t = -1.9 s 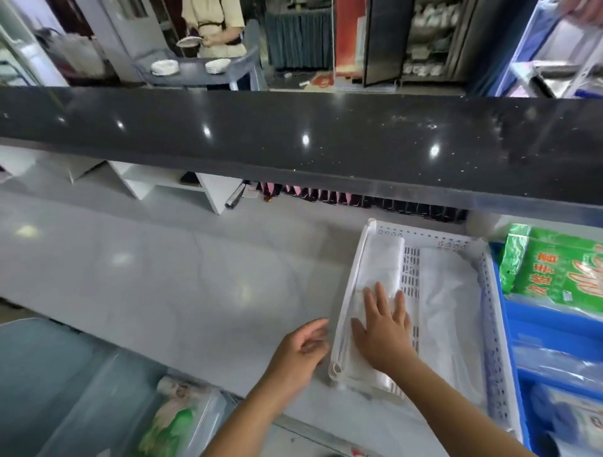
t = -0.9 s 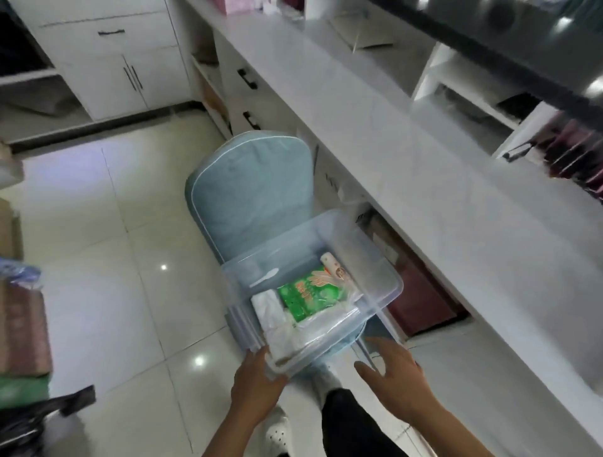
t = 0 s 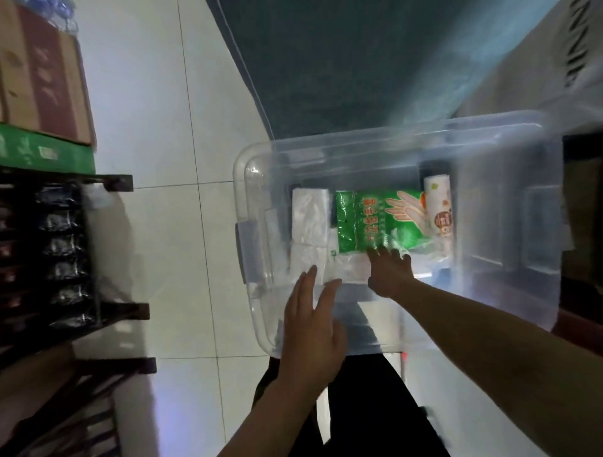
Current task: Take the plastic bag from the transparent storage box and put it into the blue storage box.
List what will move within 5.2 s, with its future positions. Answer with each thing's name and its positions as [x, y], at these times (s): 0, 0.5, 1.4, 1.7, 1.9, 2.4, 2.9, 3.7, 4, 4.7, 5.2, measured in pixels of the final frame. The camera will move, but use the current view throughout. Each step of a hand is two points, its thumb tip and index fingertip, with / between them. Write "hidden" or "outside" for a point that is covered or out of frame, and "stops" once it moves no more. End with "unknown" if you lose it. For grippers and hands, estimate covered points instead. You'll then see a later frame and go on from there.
folded white plastic bag bundle: [310, 236] [310, 236] [323, 234] [308, 329] outside outside outside hidden hidden hidden hidden
shiny clear plastic bag bundle: [391, 264] [391, 264] [381, 266] [461, 373] outside hidden hidden hidden hidden hidden outside
left hand: [335, 317]/[338, 274] [327, 270]/[320, 247] [314, 226]/[314, 218] [306, 314]/[303, 289] outside/[377, 413] outside outside unknown
right hand: [375, 280]/[371, 249] [388, 273]/[379, 255] [399, 265]/[392, 262] [469, 378]/[465, 384] outside unknown

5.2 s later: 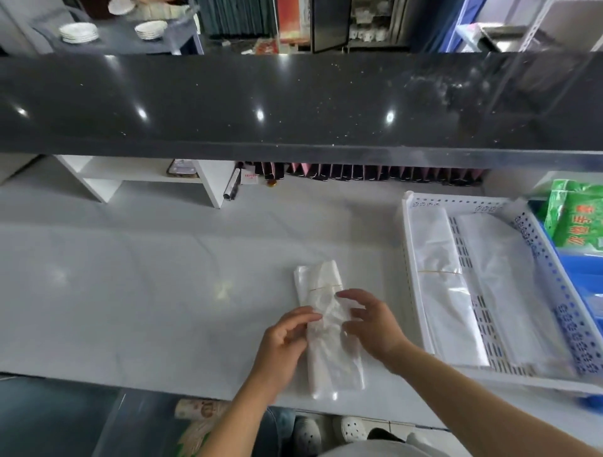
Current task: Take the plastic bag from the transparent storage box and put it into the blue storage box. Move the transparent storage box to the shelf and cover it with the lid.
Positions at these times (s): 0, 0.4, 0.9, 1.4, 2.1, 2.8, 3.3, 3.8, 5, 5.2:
folded white plastic bag bundle: [328, 335] [324, 329] [328, 326] [428, 339] outside outside outside outside outside hidden
shiny clear plastic bag bundle: [331, 328] [327, 325] [334, 322] [424, 331] outside outside outside [599, 276] outside outside
left hand: [313, 337]/[323, 317] [317, 332]/[312, 305] [326, 328]/[320, 295] [428, 350]/[418, 288] outside outside [602, 259]/outside [595, 268]/[596, 254] outside outside
right hand: [349, 331]/[335, 298] [343, 322]/[330, 294] [345, 324]/[344, 298] [454, 333]/[434, 319] outside outside outside outside outside outside

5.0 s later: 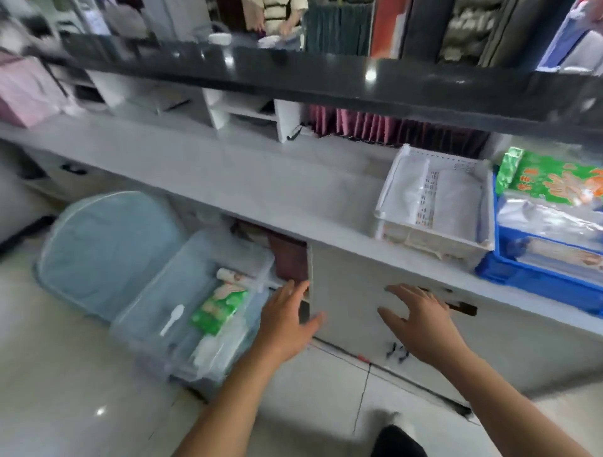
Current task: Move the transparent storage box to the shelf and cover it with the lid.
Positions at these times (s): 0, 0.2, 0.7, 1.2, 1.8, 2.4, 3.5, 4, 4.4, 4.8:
transparent storage box: [196, 306] [196, 306] [196, 306] [235, 326] [220, 355] [204, 382] outside outside outside outside
left hand: [317, 317]/[302, 285] [242, 349]/[226, 329] [158, 356]/[142, 364] [154, 345]/[153, 347] [107, 377]/[104, 371] [58, 391]/[63, 393] [376, 408]/[367, 407] outside outside outside
right hand: [375, 308]/[380, 290] [302, 320]/[306, 305] [229, 320]/[229, 308] [241, 310]/[237, 302] [204, 261]/[216, 252] [211, 282]/[219, 288] outside outside outside outside

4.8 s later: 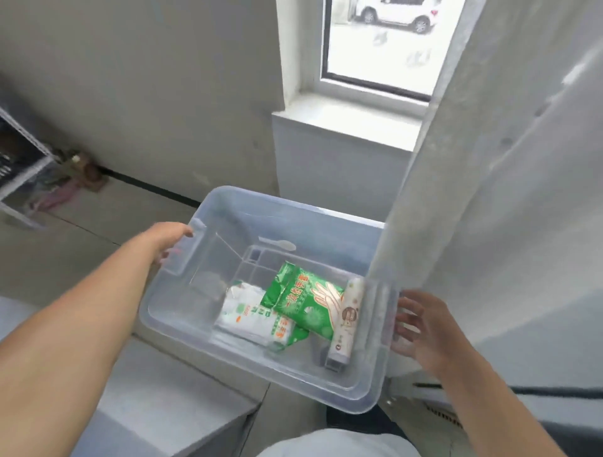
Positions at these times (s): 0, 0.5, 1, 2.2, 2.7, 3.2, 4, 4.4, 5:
transparent storage box: [276, 297] [177, 198] [67, 150] outside outside outside outside outside outside
left hand: [194, 237]/[185, 238] [72, 216]/[71, 229] outside outside outside outside outside outside outside
right hand: [397, 301]/[390, 306] [245, 152]/[248, 157] [114, 97]/[121, 103] outside outside outside outside outside outside

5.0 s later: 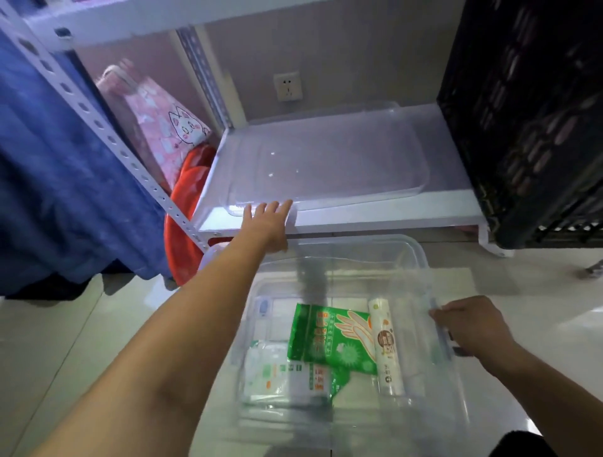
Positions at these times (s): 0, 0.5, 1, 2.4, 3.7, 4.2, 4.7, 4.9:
transparent storage box: [330, 349] [330, 349] [330, 349] [330, 349] [330, 349] [313, 360] [318, 357] [330, 285]
transparent box lid: [325, 160] [305, 191] [294, 238] [326, 347] [315, 341] [313, 339] [313, 315] [319, 237]
left hand: [283, 243]/[287, 198] [208, 256]/[229, 232] [128, 121]/[128, 71] [203, 330]/[200, 325] [268, 355]/[267, 320] unknown
right hand: [429, 312]/[438, 331] [435, 323]/[462, 288] [457, 212]/[451, 213] [297, 359]/[300, 317] [431, 346]/[442, 328] [439, 434]/[452, 404] outside/[516, 412] outside/[583, 349]

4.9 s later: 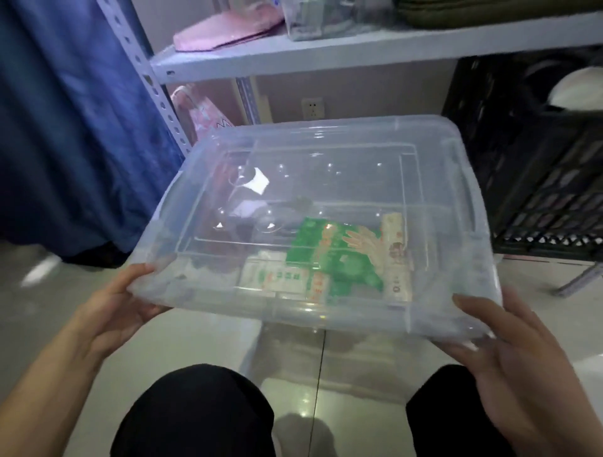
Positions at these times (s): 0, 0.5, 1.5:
transparent storage box: [318, 240] [330, 187] [339, 150]
transparent box lid: [318, 219] [331, 160] [341, 102]
left hand: [156, 267]/[179, 260] [174, 215]/[196, 219] [260, 126]/[233, 119]
right hand: [457, 306]/[450, 278] [477, 221]/[473, 186] [430, 126]/[440, 119]

